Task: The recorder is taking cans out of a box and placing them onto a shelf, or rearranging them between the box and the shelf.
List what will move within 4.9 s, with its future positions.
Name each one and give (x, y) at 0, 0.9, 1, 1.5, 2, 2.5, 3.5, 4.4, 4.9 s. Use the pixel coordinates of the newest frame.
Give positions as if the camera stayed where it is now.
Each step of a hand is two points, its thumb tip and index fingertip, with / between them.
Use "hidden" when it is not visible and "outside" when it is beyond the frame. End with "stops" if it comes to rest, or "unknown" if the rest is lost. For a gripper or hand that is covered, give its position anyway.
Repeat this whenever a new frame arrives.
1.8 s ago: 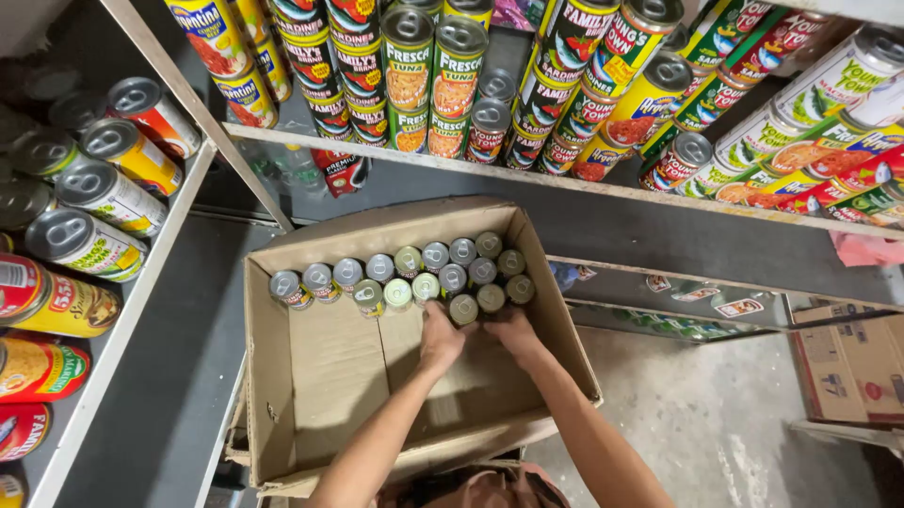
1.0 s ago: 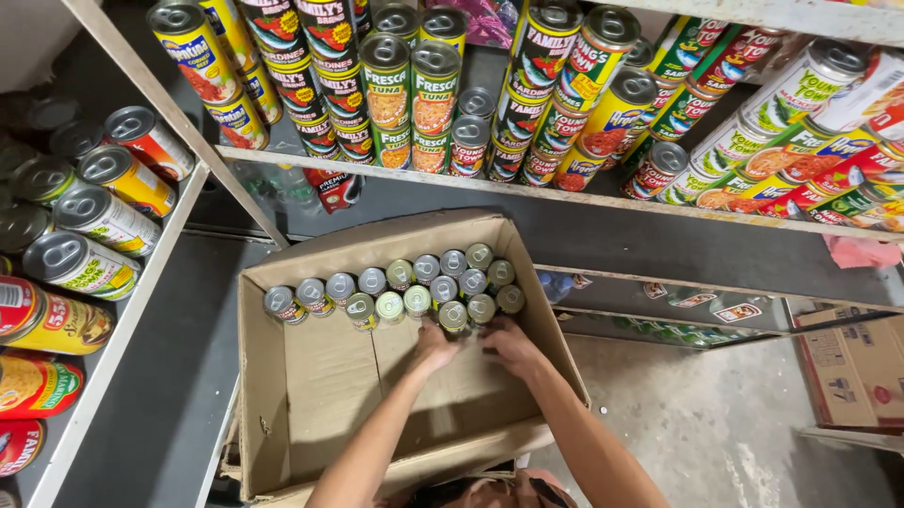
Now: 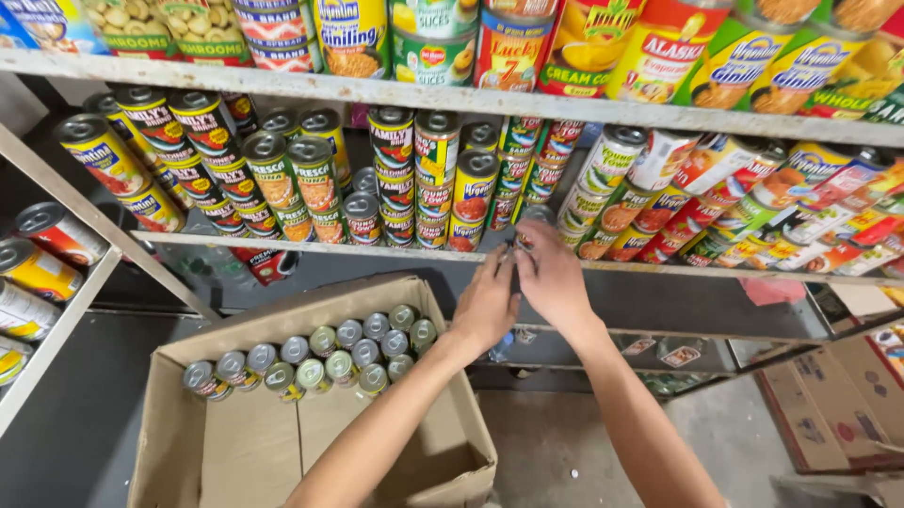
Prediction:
green sardine can with silver lid: (524, 131) (518, 142) (519, 144) (533, 150) (532, 214) (366, 324) (254, 391) stops
left hand: (514, 297)/(510, 251) (543, 228)/(546, 176) (551, 223)/(550, 174) (551, 222)/(546, 177) (526, 260)/(490, 211) (373, 344)/(350, 303) (270, 399)/(231, 394) (299, 361)/(271, 342) (430, 315)/(410, 281)
right hand: (521, 253)/(523, 228) (516, 178)/(525, 133) (519, 178)/(526, 131) (530, 196)/(529, 167) (533, 268)/(524, 244) (383, 363)/(362, 348) (322, 418)/(317, 396) (369, 387)/(368, 365) (468, 312)/(468, 289)

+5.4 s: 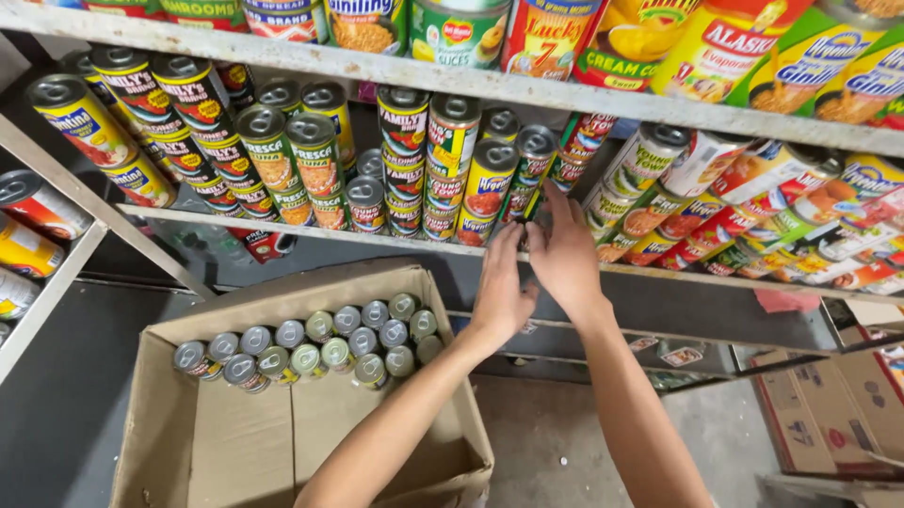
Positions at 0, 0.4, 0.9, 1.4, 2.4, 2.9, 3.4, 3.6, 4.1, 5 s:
green sardine can with silver lid: (533, 155) (530, 156) (535, 168) (544, 243) (288, 397) (204, 403) (159, 373) (151, 377) (188, 374) (185, 376)
left hand: (530, 282)/(518, 226) (545, 261)/(531, 198) (565, 246)/(514, 185) (547, 295)/(500, 230) (320, 408)/(278, 378) (237, 416)/(192, 392) (182, 377)/(145, 370) (176, 390)/(138, 378) (203, 388)/(176, 370) (247, 382)/(166, 372)
right hand: (533, 227)/(548, 182) (534, 198)/(550, 143) (538, 192)/(551, 182) (564, 266)/(576, 263) (293, 420)/(303, 368) (211, 425)/(205, 378) (248, 399)/(234, 360) (260, 399)/(244, 362) (262, 404)/(239, 369) (289, 410)/(261, 375)

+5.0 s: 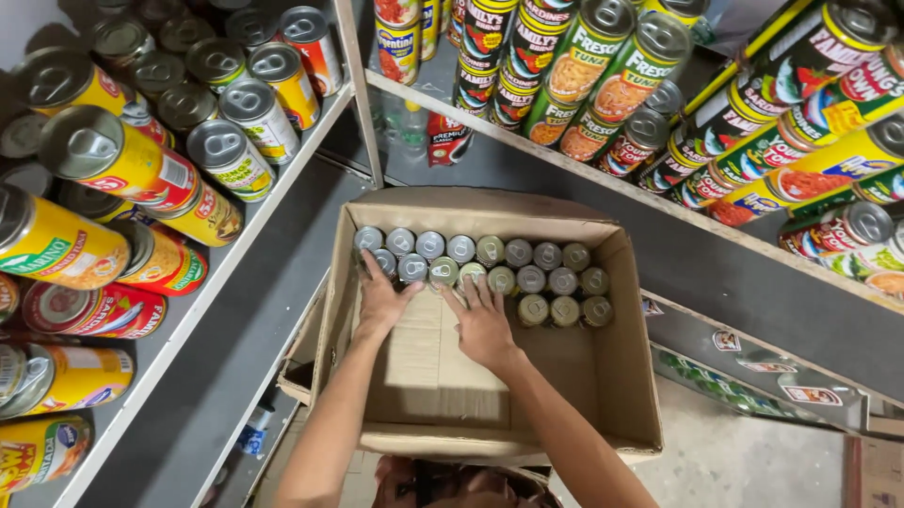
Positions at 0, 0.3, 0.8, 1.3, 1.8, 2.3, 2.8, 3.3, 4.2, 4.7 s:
green-yellow Young's Town can with gold lid: (862, 87) (862, 87) (862, 87) (862, 87) (862, 87) (862, 87) (885, 114) (791, 281) (618, 326) (472, 313)
left hand: (422, 286)/(356, 250) (426, 294)/(371, 254) (511, 312)/(480, 256) (636, 331)/(627, 272) (722, 301)/(720, 249) (794, 240)/(806, 165) (811, 245)/(839, 154) (797, 324)/(787, 231) (629, 359)/(589, 291) (488, 339)/(462, 286)
right hand: (459, 327)/(444, 286) (473, 374)/(460, 345) (547, 399)/(540, 368) (655, 385)/(654, 363) (767, 314)/(769, 299) (892, 176)/outside (883, 143)/outside (811, 304)/(870, 285) (617, 333)/(636, 282) (489, 313)/(495, 271)

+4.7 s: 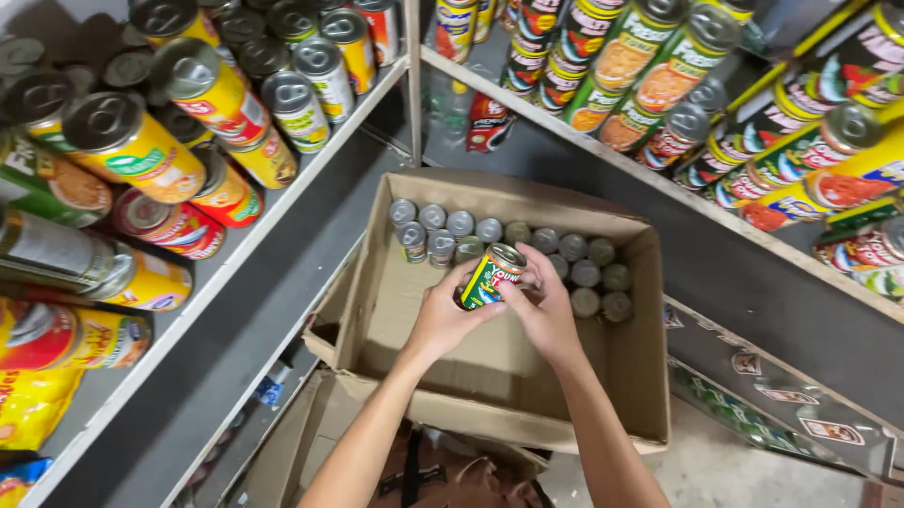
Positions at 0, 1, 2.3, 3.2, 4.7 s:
green-yellow Young's Town can with gold lid: (490, 278) (410, 257) (390, 272) stops
green-yellow Young's Town can with gold lid: (819, 144) (819, 144) (819, 144) (825, 157) (621, 265)
left hand: (502, 307)/(484, 259) (412, 266)/(415, 254) (509, 275)/(500, 252) (744, 240)/(759, 171) (599, 296)/(607, 234)
right hand: (506, 285)/(515, 249) (410, 268)/(408, 238) (519, 279)/(522, 266) (807, 200)/(888, 155) (625, 284)/(634, 284)

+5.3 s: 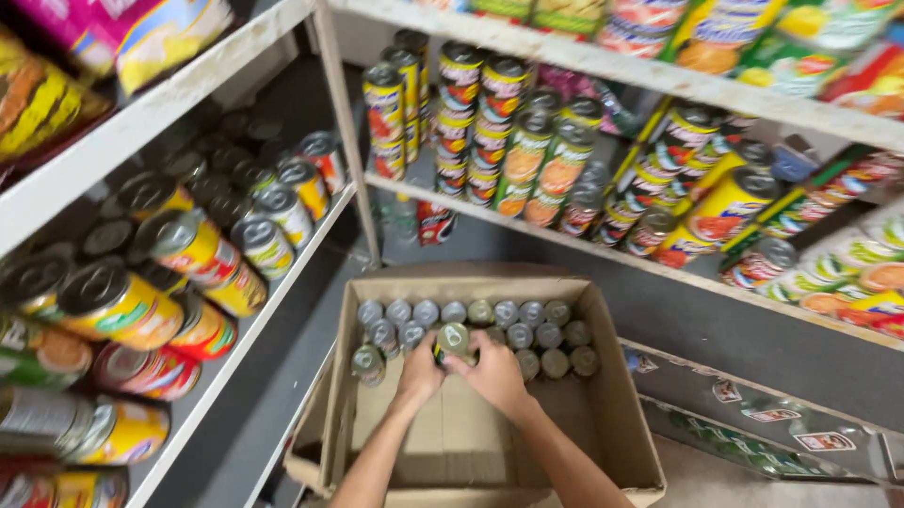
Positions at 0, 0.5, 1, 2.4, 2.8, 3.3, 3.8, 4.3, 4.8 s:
green-yellow Young's Town can with gold lid: (452, 343) (430, 356) (404, 358) (407, 367) stops
green-yellow Young's Town can with gold lid: (650, 231) (650, 231) (650, 231) (650, 231) (650, 231) (678, 234) (681, 229) (671, 239) (671, 248)
left hand: (458, 363)/(444, 332) (434, 372)/(421, 350) (411, 385)/(412, 362) (525, 346)/(517, 311) (632, 316)/(638, 274) (699, 251)/(703, 213) (703, 246)/(706, 197) (673, 275)/(682, 238) (668, 280)/(684, 256)
right hand: (449, 361)/(473, 328) (419, 369)/(428, 340) (401, 372)/(399, 344) (540, 341)/(540, 303) (668, 311)/(684, 269) (738, 269)/(760, 234) (758, 243)/(777, 213) (699, 262)/(700, 235) (685, 269)/(694, 257)

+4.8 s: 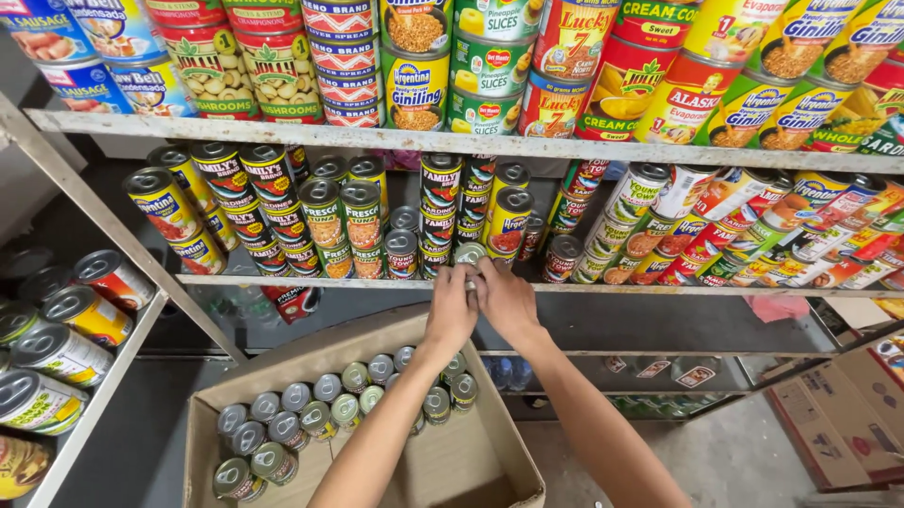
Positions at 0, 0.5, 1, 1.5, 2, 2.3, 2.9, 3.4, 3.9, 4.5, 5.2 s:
green-yellow Young's Town can with gold lid: (469, 262) (469, 286) (439, 356) (397, 391) (360, 413) (340, 433) (321, 446) (313, 454) (311, 447) stops
left hand: (468, 293)/(470, 270) (472, 315)/(444, 269) (448, 372)/(421, 337) (404, 409)/(375, 378) (362, 446)/(349, 433) (343, 461)/(344, 448) (329, 461)/(328, 449) (320, 465)/(321, 452) (333, 462)/(331, 447) (439, 425)/(441, 402) (489, 362)/(483, 337)
right hand: (476, 280)/(480, 268) (485, 291)/(489, 278) (447, 376)/(465, 339) (388, 409)/(401, 375) (347, 436)/(357, 397) (328, 459)/(336, 417) (315, 462)/(318, 432) (316, 464)/(324, 442) (353, 457)/(354, 435) (465, 421)/(465, 407) (495, 349)/(494, 338)

